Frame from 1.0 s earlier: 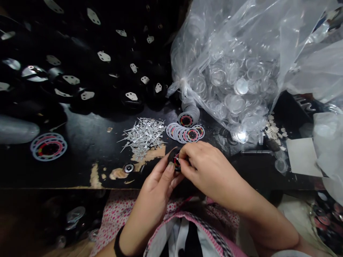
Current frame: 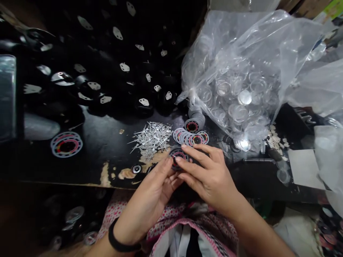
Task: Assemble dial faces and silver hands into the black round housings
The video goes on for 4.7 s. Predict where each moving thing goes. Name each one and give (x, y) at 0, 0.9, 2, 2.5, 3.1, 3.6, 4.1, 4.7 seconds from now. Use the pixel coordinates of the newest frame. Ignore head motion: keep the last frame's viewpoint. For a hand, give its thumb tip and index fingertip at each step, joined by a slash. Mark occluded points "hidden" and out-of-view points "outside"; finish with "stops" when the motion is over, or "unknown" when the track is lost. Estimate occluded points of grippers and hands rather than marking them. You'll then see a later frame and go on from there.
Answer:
black round housing: hidden hidden (169, 174) (168, 167) (175, 160) (177, 172) (147, 170) (140, 155)
red and grey dial face: (197, 140) (197, 140) (197, 140) (200, 141) (180, 162) (177, 176) (147, 171) (138, 156)
right hand: (184, 172)/(178, 162) (175, 156)/(172, 165) (192, 153)/(190, 150) (199, 144)/(196, 136) (184, 156)/(180, 153) (183, 169)/(184, 163) (170, 142)/(170, 141) (168, 149)/(165, 150)

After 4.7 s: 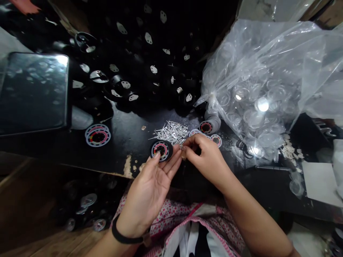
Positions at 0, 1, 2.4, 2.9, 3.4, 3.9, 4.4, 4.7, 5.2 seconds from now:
black round housing: (162, 151) (166, 155) (190, 163) (185, 161) (216, 172) (216, 171) (215, 171) (216, 171) (214, 171)
red and grey dial face: (160, 151) (166, 156) (191, 169) (187, 162) (217, 172) stops
silver pointer hand: (182, 148) (184, 154) (192, 170) (186, 162) (215, 172) (214, 170) (215, 171) (216, 171) (213, 172)
metal rod tool: (271, 168) (271, 168) (271, 168) (271, 168) (252, 171) (250, 172) (249, 174) (247, 176) (277, 168)
left hand: (162, 150)/(169, 148) (166, 153)/(169, 148) (192, 169)/(190, 160) (188, 159)/(182, 154) (210, 166)/(216, 166) (218, 166)/(218, 167) (216, 166)/(216, 166) (215, 166)/(215, 166) (209, 164)/(212, 161)
right hand: (186, 148)/(184, 149) (184, 157)/(187, 160) (199, 168)/(201, 177) (214, 172)/(225, 185) (272, 166)/(271, 168) (239, 171)/(236, 185) (220, 177)/(223, 188) (261, 177)/(256, 198) (301, 169)/(301, 168)

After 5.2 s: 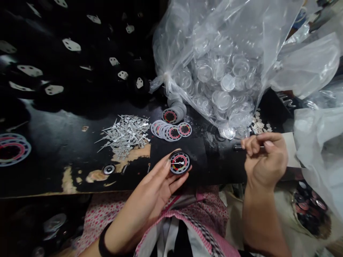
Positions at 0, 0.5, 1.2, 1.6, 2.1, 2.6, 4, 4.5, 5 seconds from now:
black round housing: (180, 162) (175, 163) (162, 161) (168, 163) (161, 155) (166, 166) hidden hidden hidden
red and grey dial face: (180, 163) (175, 164) (162, 161) (168, 165) (161, 155) (167, 169) hidden hidden hidden
silver pointer hand: (178, 163) (174, 164) (169, 164) (167, 164) (161, 155) hidden hidden hidden hidden
clear plastic cover: hidden hidden hidden (220, 117) (204, 123) (167, 168) hidden hidden hidden
heap of black round housings: (83, 56) (83, 56) (83, 56) (83, 56) (83, 56) (83, 56) (84, 40) (83, 43) (75, 44)
left hand: (171, 157)/(179, 152) (164, 162)/(167, 146) (161, 156)/(166, 153) (170, 159)/(167, 154) (151, 148)/(162, 146) (168, 165)/(169, 146) (1, 8)/outside (42, 36)/(18, 17) (89, 75)/(43, 37)
right hand: (262, 144)/(261, 143) (204, 164)/(197, 162) (166, 159)/(168, 161) (219, 118)/(219, 116) (209, 122)/(208, 116) (168, 141)/(168, 153) outside unknown

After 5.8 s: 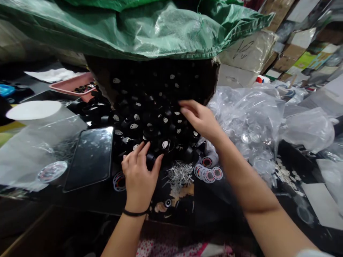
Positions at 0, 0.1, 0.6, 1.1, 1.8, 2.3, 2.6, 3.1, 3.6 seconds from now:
heap of black round housings: (153, 121) (154, 130) stops
black round housing: hidden hidden (199, 197) (197, 199) (189, 193) (198, 195) (198, 200) (176, 193) (179, 189)
red and grey dial face: (217, 173) (217, 173) (217, 173) (218, 172) (208, 190) (203, 197) (200, 202) (176, 193) (179, 190)
left hand: (161, 155)/(150, 141) (166, 156)/(155, 139) (200, 204)/(197, 181) (190, 193)/(195, 186) (181, 188)/(190, 183) (197, 198)/(196, 186) (199, 203)/(197, 189) (175, 193)/(177, 188) (178, 187)/(182, 180)
right hand: (180, 110)/(176, 104) (203, 141)/(196, 140) (207, 197)/(201, 193) (218, 174)/(218, 165) (209, 185)/(207, 179) (202, 191)/(205, 192) (201, 198)/(208, 195) (193, 177)/(194, 177) (191, 186)/(194, 188)

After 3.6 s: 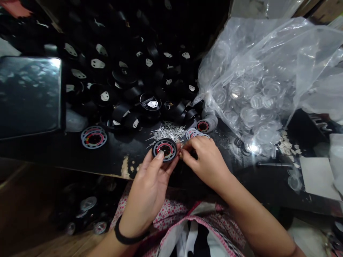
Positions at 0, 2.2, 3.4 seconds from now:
black round housing: (164, 151) (191, 166) (207, 167)
red and grey dial face: (164, 151) (193, 167) (207, 167)
silver pointer hand: (182, 149) (191, 167) hidden
left hand: (162, 148)/(168, 141) (195, 160)/(192, 158) (212, 168)/(211, 162)
right hand: (181, 150)/(184, 152) (287, 161)/(281, 155) (218, 180)/(219, 188)

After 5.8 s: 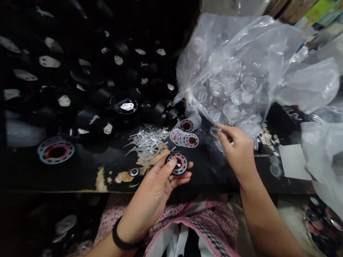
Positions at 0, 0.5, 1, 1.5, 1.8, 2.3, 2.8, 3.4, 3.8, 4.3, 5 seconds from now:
black round housing: (176, 163) (180, 161) (183, 169) (88, 226) hidden hidden hidden hidden hidden hidden hidden
red and grey dial face: (177, 164) (180, 161) (184, 172) hidden hidden hidden hidden hidden hidden hidden hidden
clear plastic cover: (216, 132) (190, 144) (184, 172) hidden hidden hidden hidden hidden hidden hidden hidden
black round housing: (124, 107) (124, 107) (124, 107) (124, 107) (124, 107) (150, 160) (156, 172) (162, 164) (166, 162) (169, 167) (144, 165)
red and grey dial face: (191, 141) (191, 141) (191, 141) (191, 141) (191, 141) (191, 141) (192, 139) (186, 153) (185, 161) (170, 171) (143, 166)
left hand: (179, 158)/(181, 157) (177, 159)/(181, 154) (186, 169)/(187, 155) (105, 220)/(102, 195) (121, 142)/(110, 112) (152, 166)/(142, 138) (149, 162)/(159, 161) (143, 157)/(159, 151) (157, 162)/(164, 154) (169, 174)/(170, 157) (142, 163)/(148, 155)
right hand: (216, 133)/(211, 127) (190, 152)/(186, 144) (188, 150)/(187, 160) (185, 169)/(192, 180) (183, 162)/(187, 171) (171, 168)/(156, 151) (192, 138)/(192, 139) (182, 152)/(180, 142) (184, 153)/(184, 152) (175, 165)/(185, 164) (170, 148)/(171, 148)

